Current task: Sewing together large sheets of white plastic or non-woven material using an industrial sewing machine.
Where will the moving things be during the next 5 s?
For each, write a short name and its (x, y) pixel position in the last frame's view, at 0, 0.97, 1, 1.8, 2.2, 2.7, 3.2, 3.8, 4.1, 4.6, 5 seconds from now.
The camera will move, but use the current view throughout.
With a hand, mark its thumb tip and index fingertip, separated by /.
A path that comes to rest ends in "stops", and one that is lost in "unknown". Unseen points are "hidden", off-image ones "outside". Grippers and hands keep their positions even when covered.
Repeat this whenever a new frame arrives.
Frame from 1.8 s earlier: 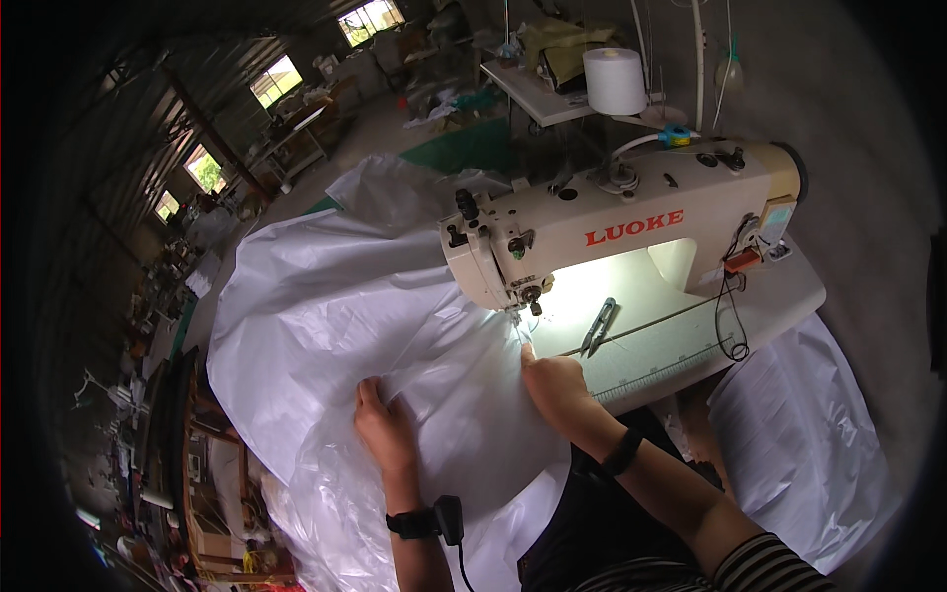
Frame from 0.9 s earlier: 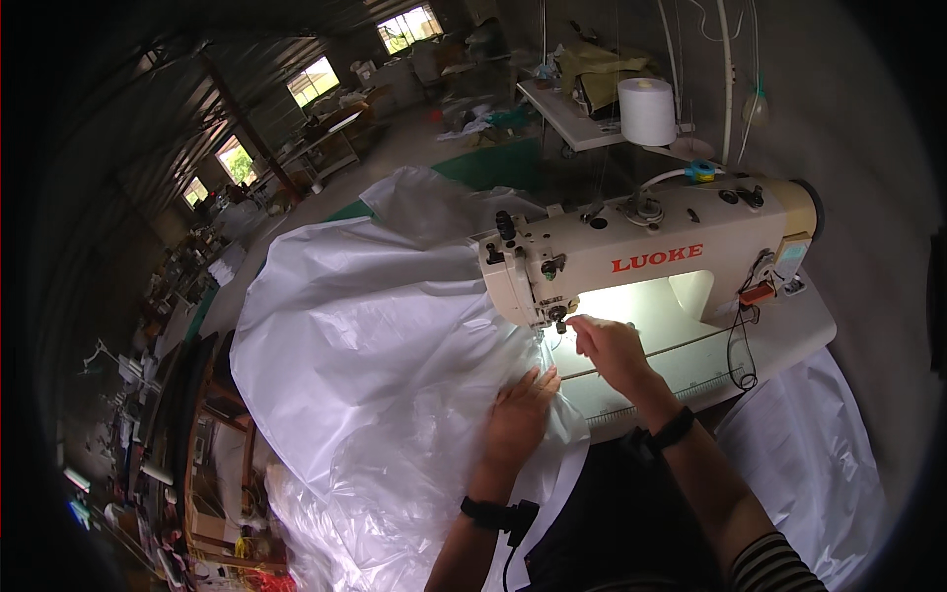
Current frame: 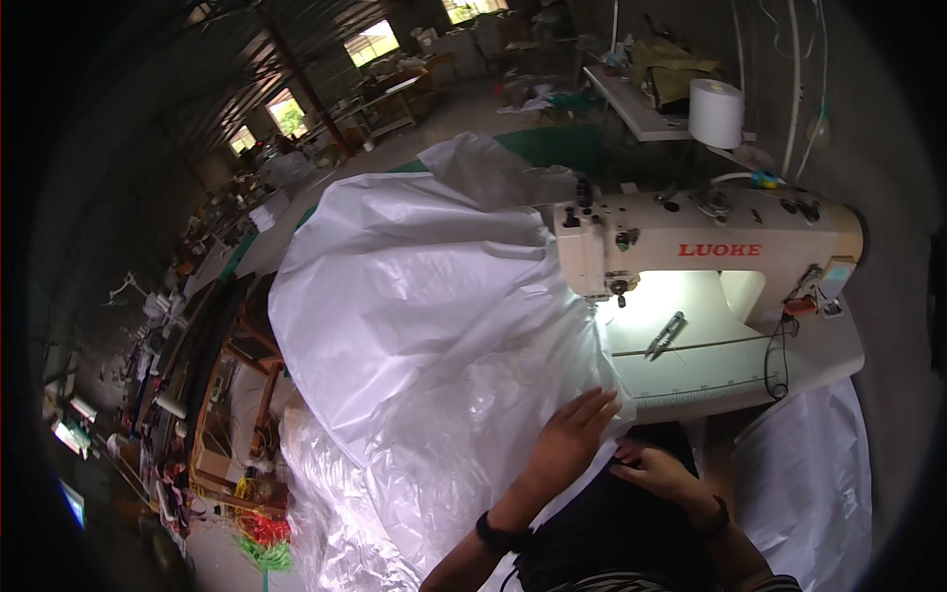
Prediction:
large white sheet with clear plastic layer: (436, 340) (426, 287) (430, 278) (430, 356) (431, 361) (430, 375) (446, 394) (443, 381) (440, 366) (437, 362) (457, 372)
left hand: (594, 436)/(618, 410) (496, 292)/(484, 278) (499, 278)/(489, 272) (387, 471)/(381, 439) (402, 524)/(375, 515) (240, 463)/(243, 466) (397, 510)/(406, 514) (341, 477)/(340, 468) (385, 410)/(370, 385) (401, 355)/(402, 344) (552, 576)/(568, 575)
right hand: (614, 469)/(616, 454) (525, 442)/(524, 445) (526, 432)/(524, 435) (542, 523)/(536, 497) (493, 520)/(501, 521) (710, 451)/(708, 447) (598, 548)/(594, 532) (645, 479)/(659, 448) (589, 552)/(587, 526) (580, 492)/(575, 476) (622, 518)/(613, 520)

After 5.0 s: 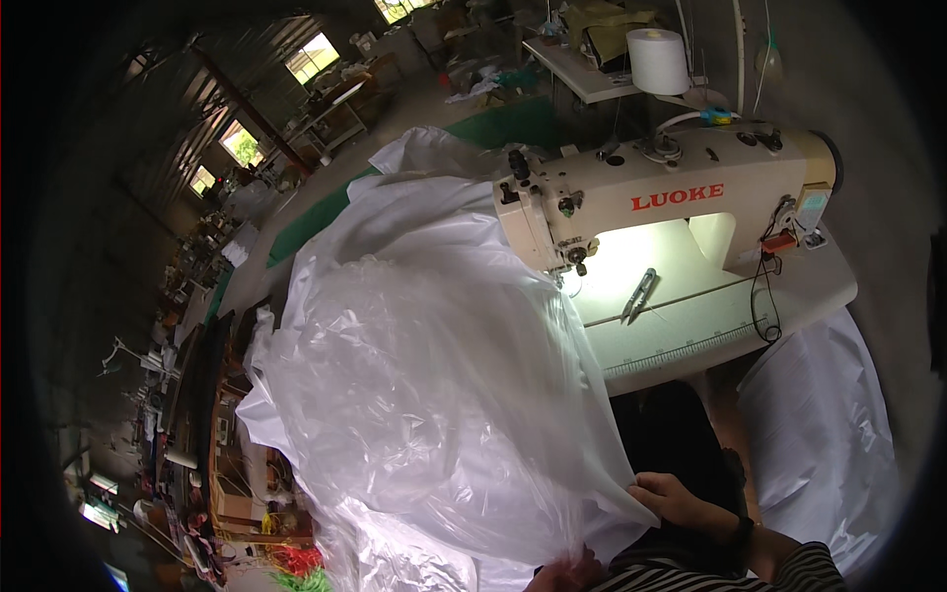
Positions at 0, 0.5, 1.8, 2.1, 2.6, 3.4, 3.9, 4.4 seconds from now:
large white sheet with clear plastic layer: (436, 370) (442, 381) (438, 377) (440, 371) (442, 369) (437, 348) (441, 361) (448, 369)
left hand: (571, 559)/(587, 555) (404, 425)/(383, 396) (497, 482)/(474, 453) (466, 486)/(463, 477) (610, 532)/(616, 526) (419, 534)/(426, 527) (487, 552)/(505, 557) (405, 463)/(373, 445)
right hand: (631, 489)/(622, 492) (620, 500)/(615, 492) (576, 487)/(568, 475) (623, 527)/(626, 523) (612, 487)/(623, 446) (587, 442)/(588, 406) (590, 396)/(593, 360) (625, 490)/(626, 467)

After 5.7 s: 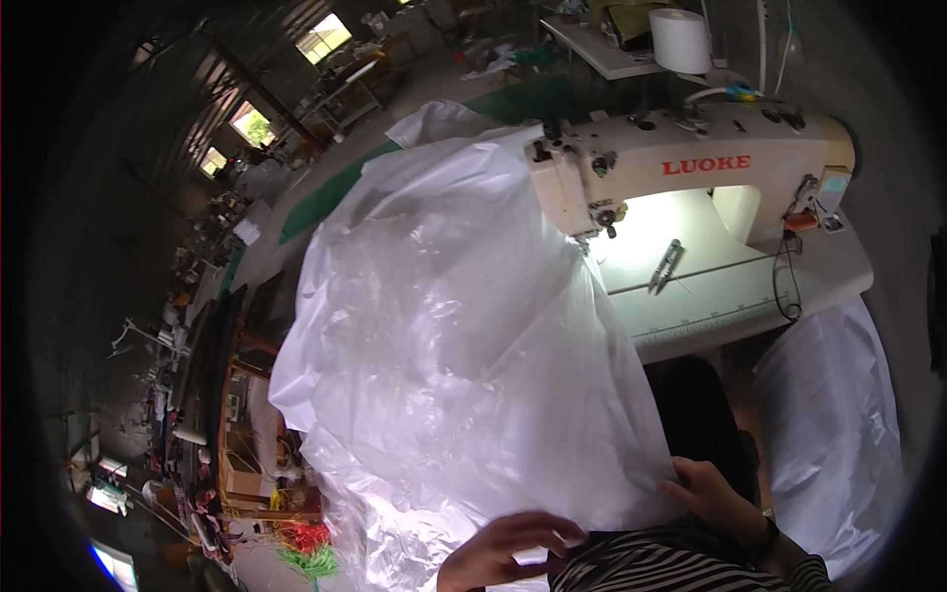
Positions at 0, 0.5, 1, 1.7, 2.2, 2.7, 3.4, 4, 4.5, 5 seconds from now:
large white sheet with clear plastic layer: (466, 340) (485, 343) (485, 334) (463, 333) (448, 303) (450, 293) (433, 277) (426, 272) stops
left hand: (555, 563)/(550, 557) (533, 487)/(521, 470) (655, 535)/(659, 526) (383, 518)/(392, 493) (355, 427)/(360, 406) (453, 452)/(455, 445) (532, 328)/(520, 298) (592, 331)/(591, 309) (582, 284)/(576, 279) (583, 285)/(579, 282)
right hand: (663, 488)/(662, 472) (666, 488)/(665, 474) (656, 471)/(663, 434) (647, 475)/(638, 438) (606, 375)/(604, 344) (614, 351)/(607, 327) (598, 311)/(599, 306) (608, 296)/(600, 291) (611, 293)/(601, 281) (598, 280)/(602, 281)

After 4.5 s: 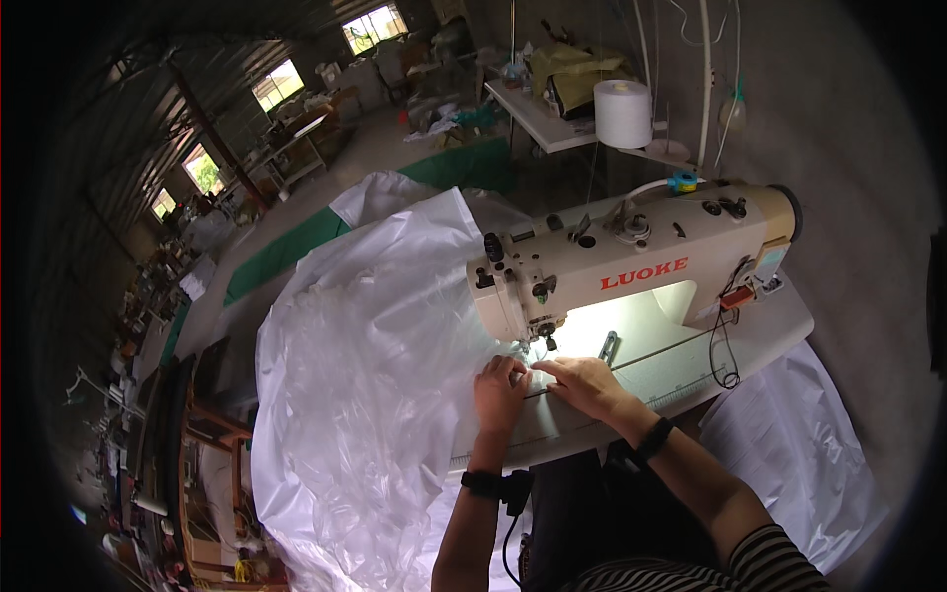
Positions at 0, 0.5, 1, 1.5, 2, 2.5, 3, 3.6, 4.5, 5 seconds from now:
large white sheet with clear plastic layer: (373, 377) (371, 376) (372, 372) (371, 371) (370, 372) (366, 378) (375, 391) (376, 369) (428, 466) (430, 470)
left hand: (524, 375)/(519, 371) (526, 377)/(521, 373) (527, 371)/(516, 374) (517, 360)/(507, 359) (514, 354)/(504, 349) (487, 388)/(478, 358) (348, 498)/(333, 488) (337, 369)/(318, 345) (288, 555)/(281, 545) (414, 516)/(409, 482)
right hand: (553, 384)/(542, 372) (539, 371)/(544, 370) (538, 371)/(545, 370) (546, 368)/(538, 362) (547, 365)/(543, 365) (549, 368)/(544, 358) (471, 493)/(466, 491) (427, 488)/(431, 487) (594, 507)/(594, 476) (599, 505)/(598, 469)

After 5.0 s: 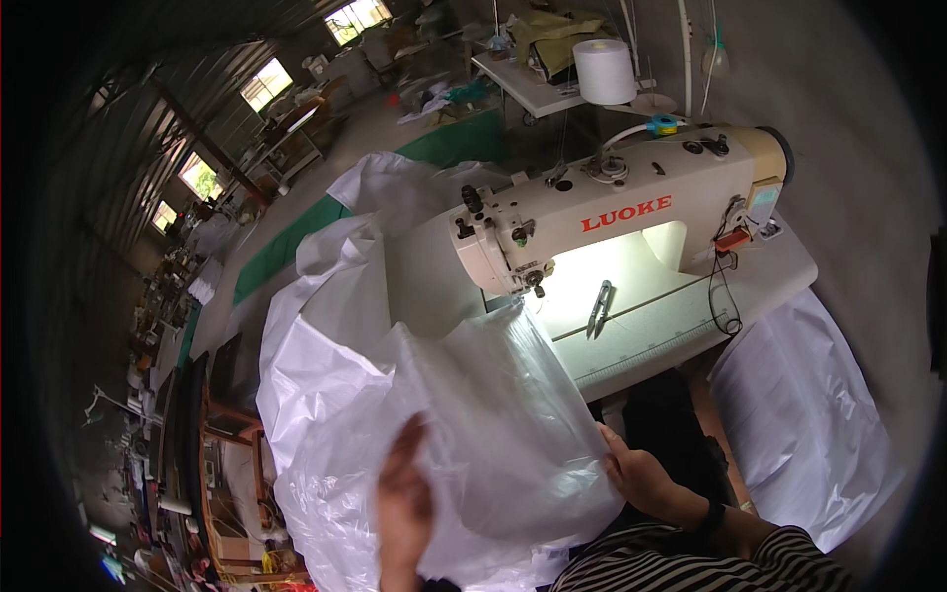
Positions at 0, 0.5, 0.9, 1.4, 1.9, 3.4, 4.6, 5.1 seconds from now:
large white sheet with clear plastic layer: (429, 429) (421, 420) (417, 421) (420, 402) (411, 389) (439, 416) (417, 374) (421, 399)
left hand: (415, 476)/(408, 441) (538, 379)/(538, 352) (541, 388)/(547, 361) (510, 428)/(500, 396) (468, 373)/(448, 340) (609, 503)/(611, 501) (406, 366)/(390, 345) (418, 442)/(390, 416)
right hand: (605, 461)/(602, 423) (605, 473)/(591, 435) (606, 472)/(588, 437) (582, 456)/(567, 426) (555, 409)/(558, 371) (598, 462)/(599, 434) (548, 407)/(539, 376) (565, 483)/(562, 465)

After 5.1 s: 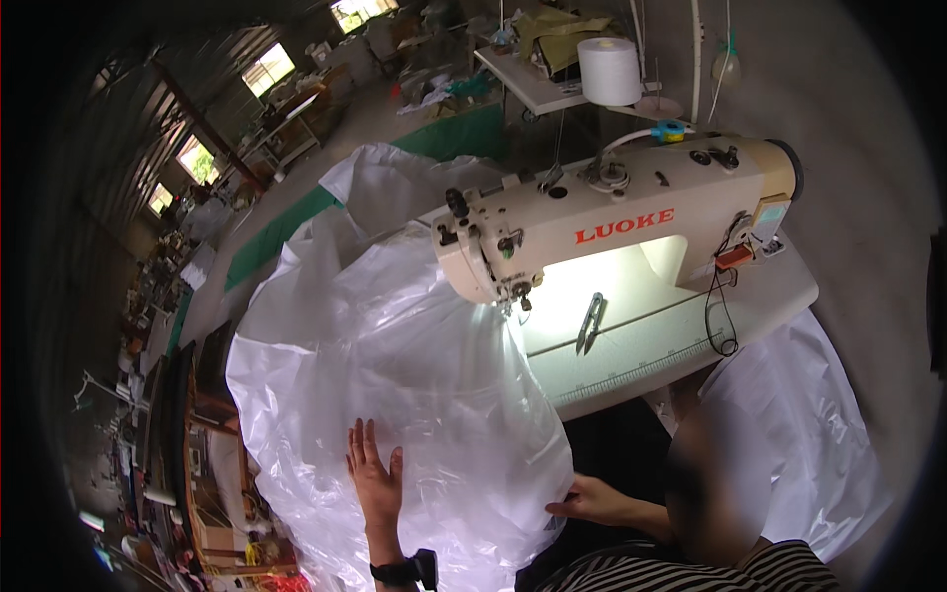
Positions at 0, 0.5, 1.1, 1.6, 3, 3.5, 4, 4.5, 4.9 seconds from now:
large white sheet with clear plastic layer: (400, 407) (407, 422) (407, 425) (408, 425) (409, 424) (413, 411) (404, 413) (389, 395) (398, 394)
left hand: (398, 448)/(370, 420) (421, 482)/(404, 459) (483, 490)/(471, 486) (513, 476)/(506, 464) (491, 491)/(472, 474) (515, 488)/(507, 487) (403, 551)/(398, 548) (379, 446)/(376, 449) (391, 445)/(364, 424)
right hand: (545, 499)/(543, 479) (601, 515)/(597, 503) (600, 504)/(601, 495) (619, 487)/(614, 478) (606, 456)/(594, 430) (610, 454)/(601, 426) (572, 486)/(560, 446) (539, 393)/(528, 362) (559, 467)/(554, 439)

